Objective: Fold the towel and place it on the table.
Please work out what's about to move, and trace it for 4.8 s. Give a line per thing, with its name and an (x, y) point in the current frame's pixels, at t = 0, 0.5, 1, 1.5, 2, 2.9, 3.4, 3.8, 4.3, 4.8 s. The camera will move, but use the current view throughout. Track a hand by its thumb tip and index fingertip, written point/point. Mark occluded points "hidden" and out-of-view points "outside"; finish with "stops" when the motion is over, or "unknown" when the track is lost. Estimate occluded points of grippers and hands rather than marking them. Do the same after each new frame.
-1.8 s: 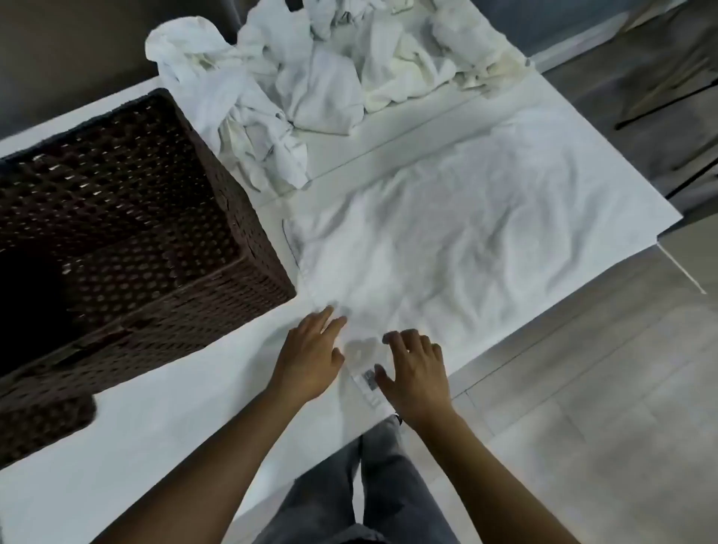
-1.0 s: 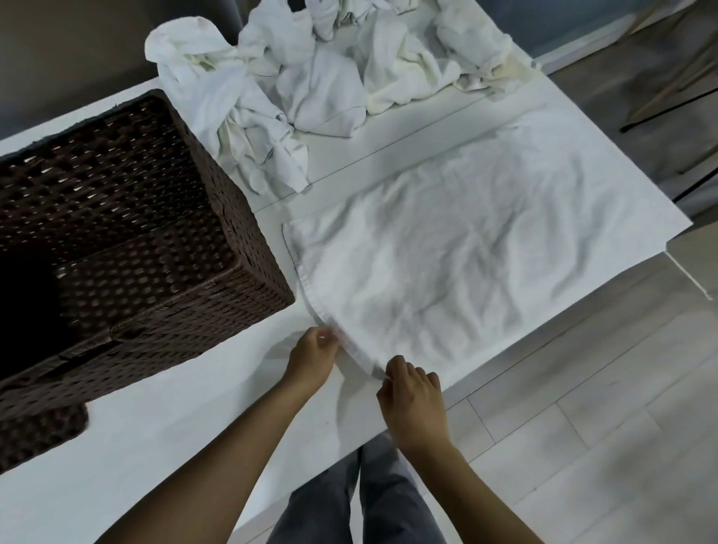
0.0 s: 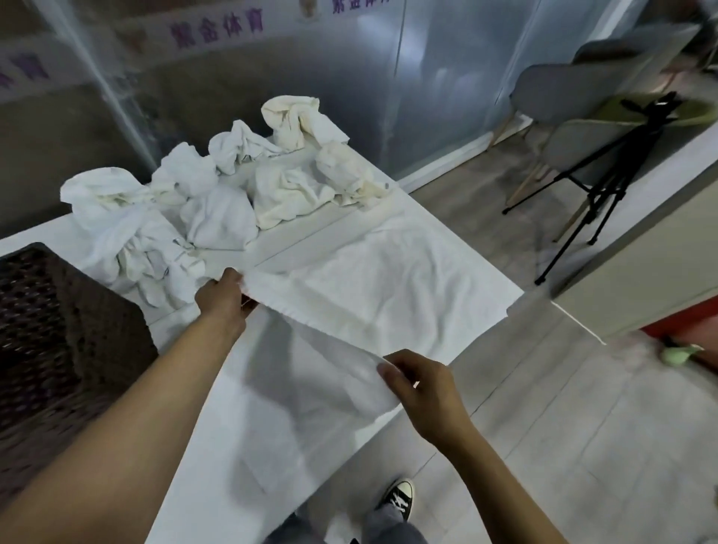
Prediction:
white towel: (370, 308) (412, 294) (423, 283) (417, 289) (426, 271) (426, 268) (403, 244) (388, 253) (387, 238) (386, 247)
left hand: (237, 275)/(237, 278) (330, 202)/(325, 209) (408, 186)/(403, 189) (437, 246)/(427, 240) (415, 357)/(403, 343) (411, 343)/(397, 339) (375, 269)/(367, 264) (331, 243)/(330, 251) (332, 264)/(327, 272) (351, 260)/(345, 266)
right hand: (383, 364)/(381, 375) (480, 305)/(476, 310) (511, 280)/(510, 282) (501, 291)/(501, 295) (502, 298)/(513, 299) (506, 264)/(504, 253) (467, 204)/(466, 205) (439, 195)/(433, 198) (409, 222)/(400, 214) (391, 250)/(384, 244)

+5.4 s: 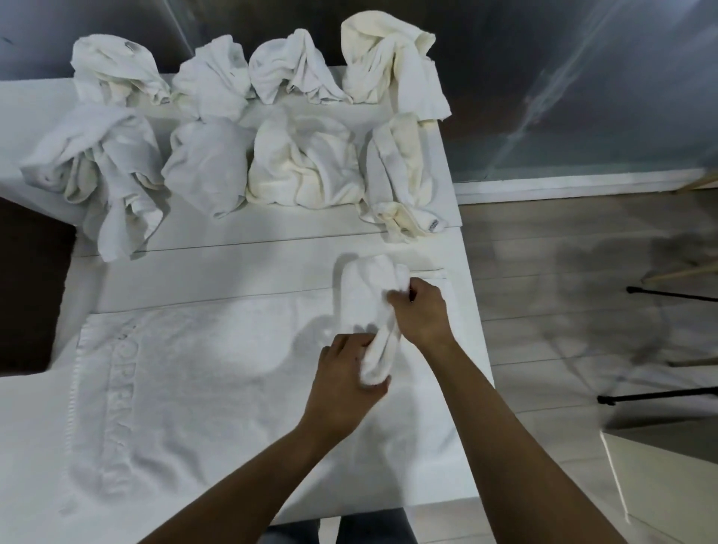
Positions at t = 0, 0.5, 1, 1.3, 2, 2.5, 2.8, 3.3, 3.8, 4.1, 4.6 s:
white towel: (381, 314) (416, 323) (413, 320) (417, 315) (290, 337) outside outside outside outside outside outside
left hand: (387, 380)/(378, 340) (408, 369)/(410, 346) (397, 357)/(375, 340) (408, 349)/(396, 348) (242, 404)/(233, 362) outside outside outside outside outside outside
right hand: (392, 292)/(395, 301) (461, 303)/(469, 288) (432, 344)/(428, 320) (444, 339)/(436, 311) (323, 344)/(303, 305) outside outside outside outside outside outside

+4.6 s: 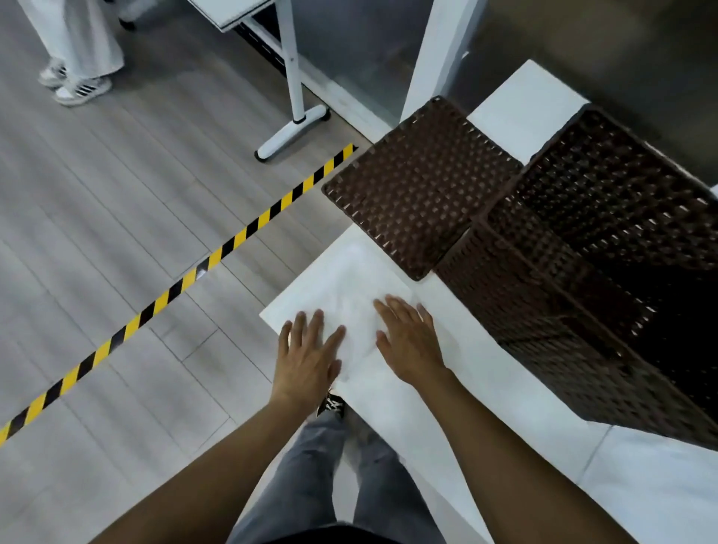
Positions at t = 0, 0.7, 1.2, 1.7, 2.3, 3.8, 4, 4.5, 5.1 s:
white towel with tag: (662, 488) (662, 488) (662, 488) (662, 488) outside outside (645, 543) (617, 534) (596, 504)
left hand: (340, 360)/(339, 327) (453, 364)/(476, 339) (596, 496)/(630, 484) (604, 527)/(634, 518) (592, 502)/(598, 496) outside outside outside outside
right hand: (380, 331)/(380, 299) (509, 382)/(537, 347) outside outside outside outside outside outside outside

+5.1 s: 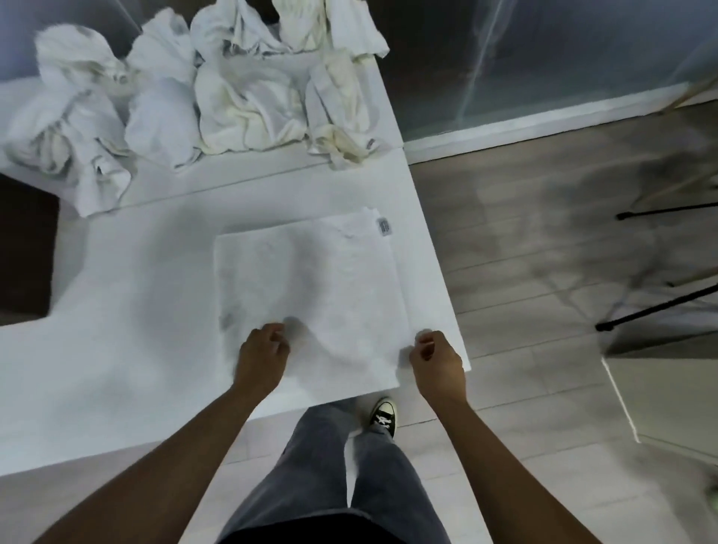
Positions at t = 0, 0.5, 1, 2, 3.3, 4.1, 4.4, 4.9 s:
white towel with tag: (312, 303) (310, 309) (308, 323) (302, 319) (293, 304) (297, 310) (296, 316) (286, 305)
left hand: (283, 346)/(283, 332) (231, 396)/(214, 384) (223, 410)/(222, 411) (187, 348)/(187, 349) (286, 318)/(270, 281) (299, 407)/(302, 364) (283, 380)/(283, 361) (243, 312)/(244, 320)
right hand: (415, 353)/(416, 345) (393, 349)/(402, 347) (394, 368)/(401, 364) (395, 295)/(392, 296) (341, 339)/(335, 322) (353, 337)/(324, 322) (369, 356)/(326, 344) (311, 320)/(311, 307)

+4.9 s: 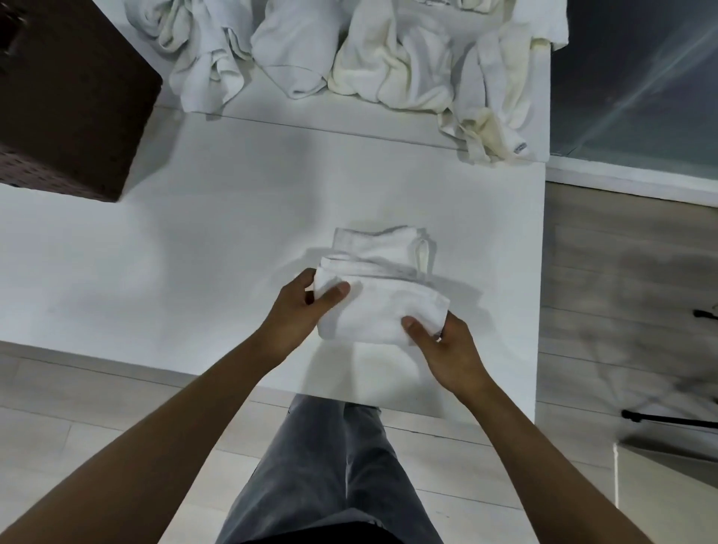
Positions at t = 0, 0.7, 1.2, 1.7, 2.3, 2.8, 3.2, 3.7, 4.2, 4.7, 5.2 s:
white towel with tag: (379, 289) (382, 272) (376, 289) (264, 277) (7, 340) outside outside outside stops
left hand: (345, 284)/(337, 289) (353, 271)/(326, 266) (345, 298)/(338, 299) (215, 309)/(221, 317) outside outside outside outside outside outside outside/(18, 260)
right hand: (405, 319)/(406, 304) (419, 275)/(437, 269) (408, 283)/(406, 287) (297, 256)/(298, 260) (21, 313)/(20, 311) outside outside outside outside outside (74, 275)/(108, 237)

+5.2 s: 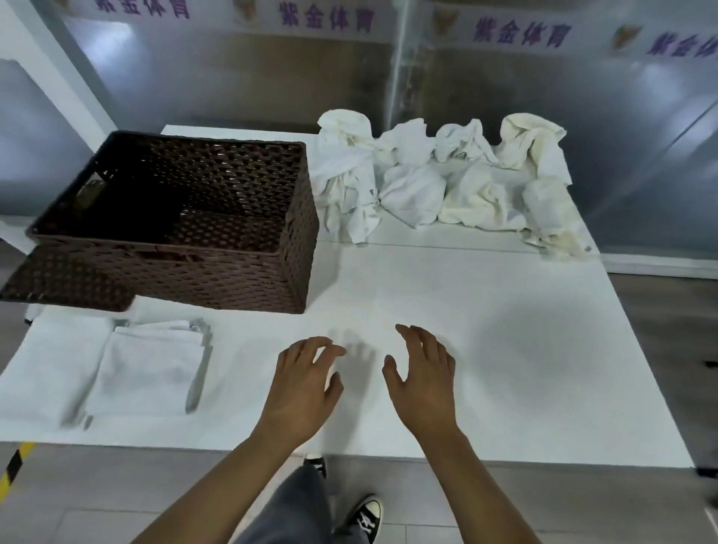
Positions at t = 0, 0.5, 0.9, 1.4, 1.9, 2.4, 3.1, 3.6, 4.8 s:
crumpled white towel: (346, 188) (346, 188) (346, 188) (352, 179) (352, 184) (359, 196) (383, 234) (383, 246) (450, 282)
left hand: (332, 376)/(341, 353) (364, 289)/(368, 273) (377, 220)/(369, 197) (380, 183)/(348, 152) (370, 205)/(361, 174) (364, 222)/(366, 186) (392, 269)/(391, 227) (350, 249)/(353, 216) (434, 281)/(439, 283)
right hand: (393, 358)/(400, 329) (414, 272)/(416, 252) (414, 217)/(414, 197) (408, 217)/(406, 192) (410, 215)/(408, 193) (410, 215)/(406, 193) (420, 222)/(411, 186) (419, 237)/(423, 235) (480, 201)/(490, 207)

